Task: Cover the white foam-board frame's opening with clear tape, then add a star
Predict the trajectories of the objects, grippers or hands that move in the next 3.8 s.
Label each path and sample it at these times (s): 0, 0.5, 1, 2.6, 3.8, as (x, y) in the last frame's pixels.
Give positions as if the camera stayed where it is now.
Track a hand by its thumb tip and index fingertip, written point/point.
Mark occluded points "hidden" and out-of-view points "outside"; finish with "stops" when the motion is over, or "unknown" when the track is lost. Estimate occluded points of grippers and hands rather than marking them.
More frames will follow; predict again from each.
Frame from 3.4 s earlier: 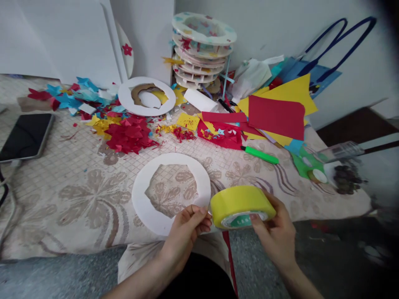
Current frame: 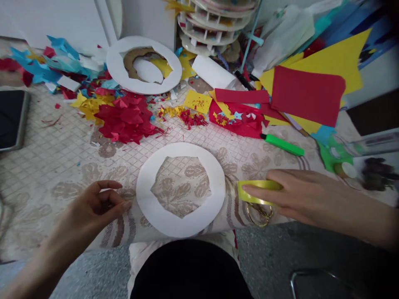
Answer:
yellowish roll of clear tape: (261, 192) (248, 191) (242, 188) (242, 188) (234, 186)
left hand: (130, 201)/(120, 187) (133, 202)/(124, 189) (134, 204)/(125, 191) (138, 201)/(129, 190) (141, 199)/(130, 188)
right hand: (278, 195)/(246, 193) (265, 196)/(241, 197) (258, 192)/(241, 195) (258, 192)/(238, 195) (250, 195)/(236, 193)

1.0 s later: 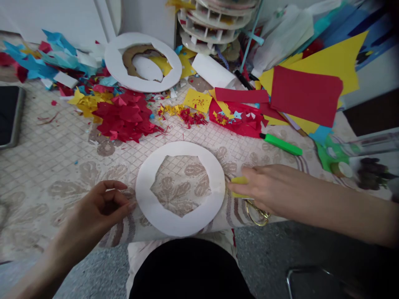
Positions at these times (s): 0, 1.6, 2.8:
left hand: (133, 203)/(124, 190) (138, 200)/(128, 189) (140, 199)/(129, 187)
right hand: (258, 191)/(241, 194) (258, 191)/(238, 194) (250, 194)/(236, 192)

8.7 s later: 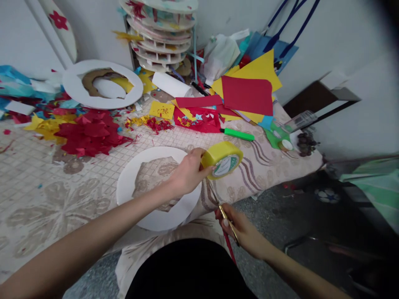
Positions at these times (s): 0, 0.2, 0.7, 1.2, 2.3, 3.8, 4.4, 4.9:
yellowish roll of clear tape: (222, 160) (222, 160) (222, 159) (223, 146) (241, 144) (237, 149) stops
gold-handled scissors: (223, 214) (221, 211) (217, 205) (214, 200) (214, 198) (214, 198) (209, 195) (208, 196)
left hand: (213, 167)/(208, 161) (213, 167)/(208, 161) (212, 166)/(208, 159) (215, 149)/(208, 149) (226, 165)/(226, 169) unknown
right hand: (219, 219)/(219, 223) (213, 212)/(216, 218) (209, 199)/(216, 210) (206, 201)/(217, 208) (249, 145)/(249, 143) (245, 146)/(247, 150) (211, 196)/(211, 192) (211, 198)/(209, 191)

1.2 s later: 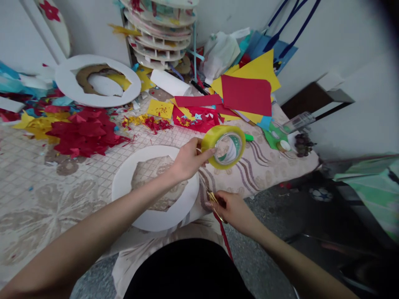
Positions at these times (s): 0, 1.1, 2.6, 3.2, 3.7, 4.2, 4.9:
yellowish roll of clear tape: (224, 147) (241, 145) (237, 149) stops
white foam-board ring frame: (156, 187) (156, 187) (156, 187) (156, 187) (156, 187) (136, 181) (129, 162)
gold-handled scissors: (214, 201) (214, 199) (214, 199) (209, 196) (207, 197) (214, 193) (223, 184)
left hand: (215, 150)/(208, 150) (226, 166)/(227, 170) unknown
right hand: (206, 203)/(216, 210) (249, 146)/(249, 144) (245, 146)/(246, 150) (210, 197)/(210, 193) (210, 199)/(209, 192) (217, 195)/(216, 186) (186, 180)/(192, 153)

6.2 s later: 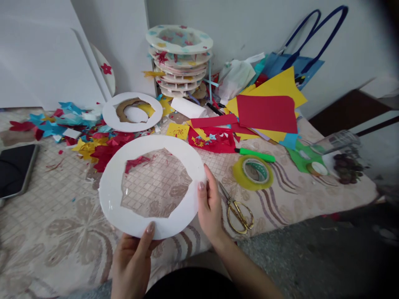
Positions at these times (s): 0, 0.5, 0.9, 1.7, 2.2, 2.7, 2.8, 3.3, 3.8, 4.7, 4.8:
white foam-board ring frame: (153, 186) (155, 185) (157, 184) (181, 173) (185, 172) (184, 173) (184, 172) (185, 172) (183, 178) (184, 179) (189, 176)
left hand: (152, 224)/(147, 220) (155, 222)/(150, 218) (158, 221)/(152, 217) (157, 213)/(127, 197) (156, 211)/(144, 196) (150, 204)/(139, 188) (150, 204)/(143, 191) (151, 204)/(148, 192) (138, 181)/(135, 164) (131, 182)/(135, 170) (120, 184)/(129, 172)
right hand: (202, 186)/(205, 166) (203, 184)/(205, 166) (201, 193)/(200, 183) (214, 181)/(212, 180) (215, 187)/(212, 184) (215, 186)/(212, 184) (215, 187)/(212, 184) (216, 188)/(213, 183) (216, 190)/(214, 186) (217, 188)/(215, 187) (218, 187)/(215, 186)

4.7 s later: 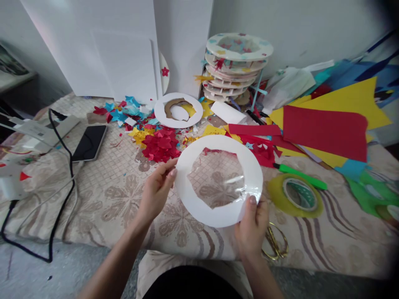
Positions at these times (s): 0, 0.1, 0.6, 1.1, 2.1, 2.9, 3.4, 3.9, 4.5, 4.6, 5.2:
white foam-board ring frame: (218, 180) (221, 179) (221, 178) (209, 176) (202, 176) (199, 178) (204, 183) (203, 181) (194, 182) (196, 183) (207, 191)
gold-handled scissors: (274, 242) (274, 242) (274, 242) (274, 242) (274, 242) (274, 242) (274, 242) (274, 242) (262, 218) (265, 225) (353, 226)
left hand: (176, 170)/(178, 161) (168, 170)/(173, 162) (188, 205)/(177, 184) (179, 186)/(176, 181) (176, 190)/(173, 194) (172, 191)/(168, 195) (177, 194)/(173, 199) (176, 195)/(172, 199) (174, 200)/(169, 207) unknown
right hand: (253, 198)/(248, 197) (254, 198)/(249, 196) (253, 200)/(249, 197) (246, 198)/(243, 189) (240, 197)/(250, 178) (248, 191)/(254, 173) (254, 191)/(251, 181) (247, 209)/(239, 197) (258, 232)/(257, 225) (273, 242)/(270, 230) (356, 245)/(362, 239)

